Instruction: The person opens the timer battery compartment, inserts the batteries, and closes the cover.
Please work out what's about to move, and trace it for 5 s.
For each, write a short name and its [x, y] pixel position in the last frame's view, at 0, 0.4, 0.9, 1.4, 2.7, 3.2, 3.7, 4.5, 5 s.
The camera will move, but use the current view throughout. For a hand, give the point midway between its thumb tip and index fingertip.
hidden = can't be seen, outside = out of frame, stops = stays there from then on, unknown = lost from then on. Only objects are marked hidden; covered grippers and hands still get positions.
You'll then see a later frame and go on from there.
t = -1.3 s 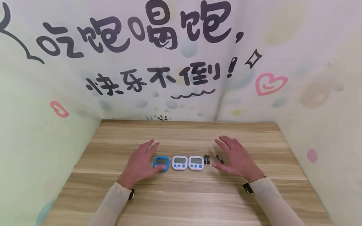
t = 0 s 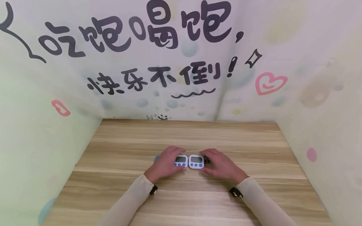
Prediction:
white digital timer: [196, 162] [196, 162] [196, 163] [195, 161] [195, 154] [195, 155] [192, 158] stops
left hand: [186, 159] [190, 160] [192, 163] [191, 160] [191, 155] [192, 155] [191, 154] [188, 154] [186, 156]
right hand: [200, 161] [198, 162] [198, 162] [197, 161] [197, 154] [194, 155] [191, 158] [193, 158] [195, 155]

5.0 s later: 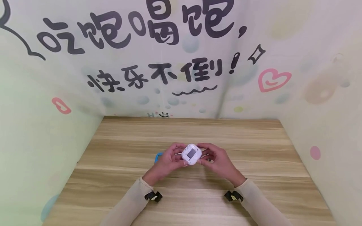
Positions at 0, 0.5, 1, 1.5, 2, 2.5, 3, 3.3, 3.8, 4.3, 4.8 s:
white digital timer: [192, 154] [190, 155] [191, 158] [194, 163] [194, 163] [190, 159] [189, 159] stops
white battery cover: hidden [195, 155] [197, 156] [200, 162] [202, 161] [200, 157] [204, 167] [206, 176] [206, 180] stops
right hand: [196, 154] [196, 153] [195, 154] [196, 160] [197, 159] [197, 155] [202, 165] [204, 174] [205, 178] [208, 165] [211, 154]

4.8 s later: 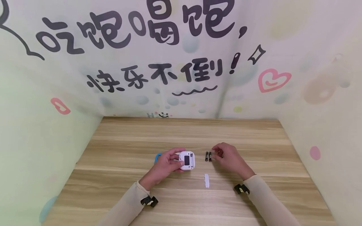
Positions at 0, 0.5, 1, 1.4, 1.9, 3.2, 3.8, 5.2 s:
black battery: [221, 155] [221, 155] [220, 155] [214, 155] [205, 156] [195, 163] stops
right hand: [211, 154] [217, 156] [218, 158] [214, 156] [205, 158] [194, 164] [192, 162] [199, 165]

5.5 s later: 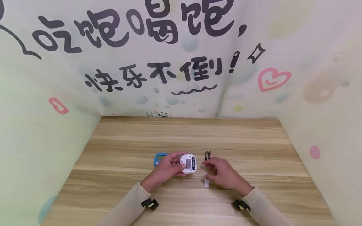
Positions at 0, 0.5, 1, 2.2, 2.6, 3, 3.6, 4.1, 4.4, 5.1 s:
white digital timer: [188, 163] [188, 164] [188, 165] [190, 167] [191, 168] [192, 169] [194, 169] [193, 160] [198, 158] [196, 161]
white battery cover: [206, 182] [206, 179] [205, 178] [198, 168] [198, 168] [199, 168] [200, 169] [199, 159] hidden hidden
right hand: [202, 171] [204, 180] [203, 179] [197, 166] [197, 166] [197, 165] [198, 169] [198, 163] stops

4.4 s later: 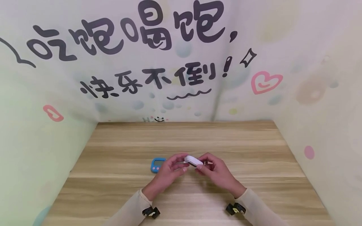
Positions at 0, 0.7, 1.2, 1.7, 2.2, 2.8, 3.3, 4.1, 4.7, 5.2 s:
left hand: [187, 161] [188, 162] [188, 165] [188, 166] [190, 165] [191, 164] [192, 165] [177, 160] [174, 164] [175, 163]
right hand: [196, 164] [194, 165] [193, 166] [193, 167] [195, 166] [195, 165] [196, 165] [184, 161] [179, 164] [179, 164]

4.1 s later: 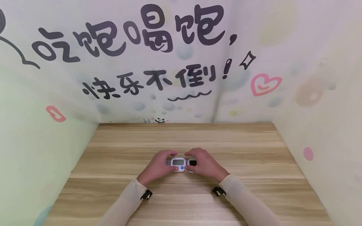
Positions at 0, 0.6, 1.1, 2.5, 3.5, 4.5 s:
white digital timer: [178, 164] [179, 165] [180, 163] [185, 162] stops

